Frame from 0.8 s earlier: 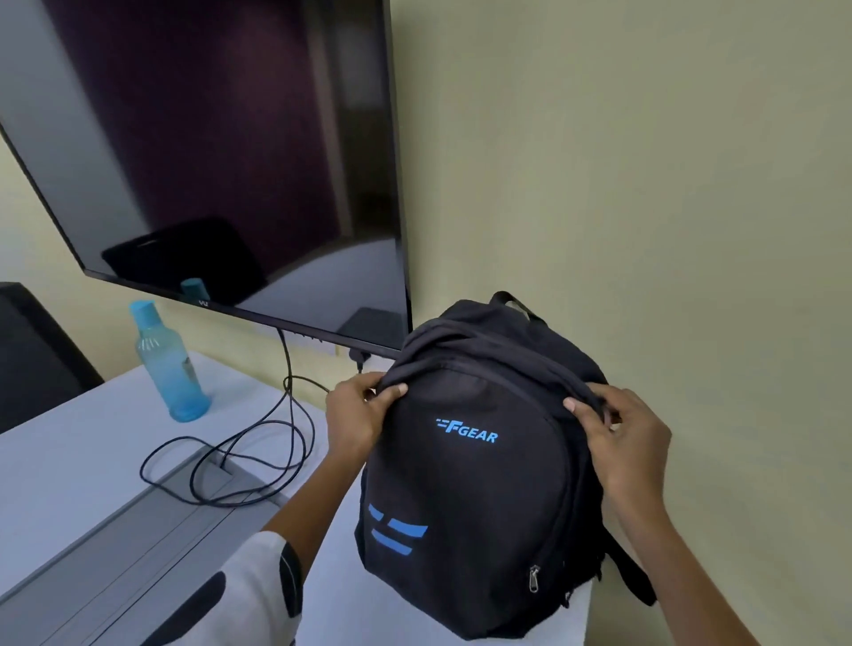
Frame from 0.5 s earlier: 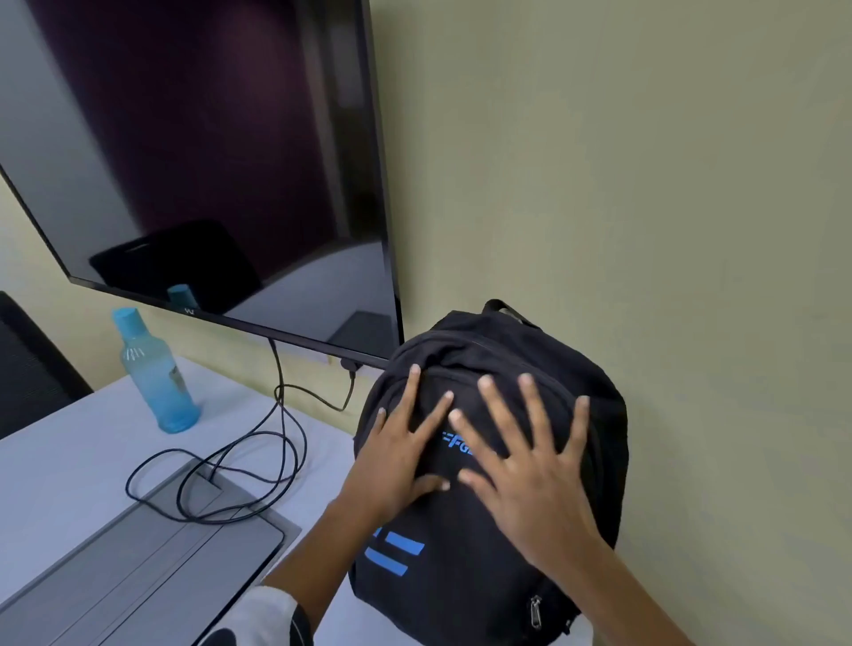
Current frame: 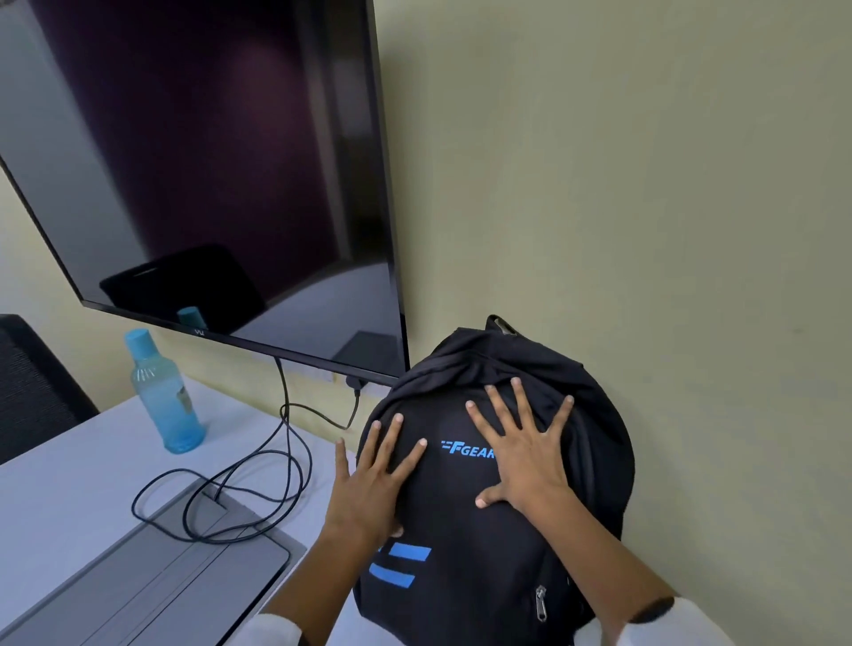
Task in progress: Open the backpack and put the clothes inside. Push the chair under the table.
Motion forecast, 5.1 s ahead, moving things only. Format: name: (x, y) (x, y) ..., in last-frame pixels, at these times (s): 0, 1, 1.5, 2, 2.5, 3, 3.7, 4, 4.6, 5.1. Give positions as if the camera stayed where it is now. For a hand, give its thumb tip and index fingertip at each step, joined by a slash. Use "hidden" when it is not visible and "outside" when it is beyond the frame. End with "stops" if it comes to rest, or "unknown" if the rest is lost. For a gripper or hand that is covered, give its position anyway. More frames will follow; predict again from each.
black backpack with blue logo: (490, 486) (470, 466) stops

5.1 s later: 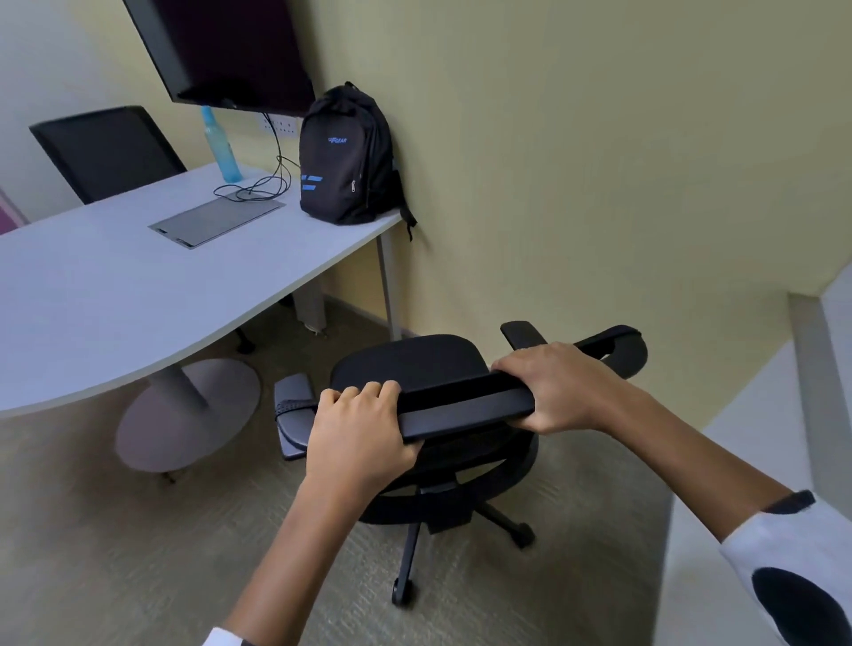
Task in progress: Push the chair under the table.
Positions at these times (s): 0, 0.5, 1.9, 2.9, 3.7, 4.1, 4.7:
black wheeled office chair: (439, 450) (445, 408) (352, 331) (318, 286) (345, 245) (353, 238) (350, 229)
left hand: (420, 427)/(393, 398) (424, 380)/(395, 357) (328, 294)/(299, 280) (309, 243)/(284, 253) (336, 210)/(307, 221) (336, 201)/(306, 216) (333, 190)/(301, 204)
right hand: (503, 413)/(492, 384) (491, 366)/(483, 346) (371, 282)/(369, 273) (340, 243)/(335, 238) (351, 207)/(347, 207) (351, 204)/(349, 204) (344, 201)/(347, 198)

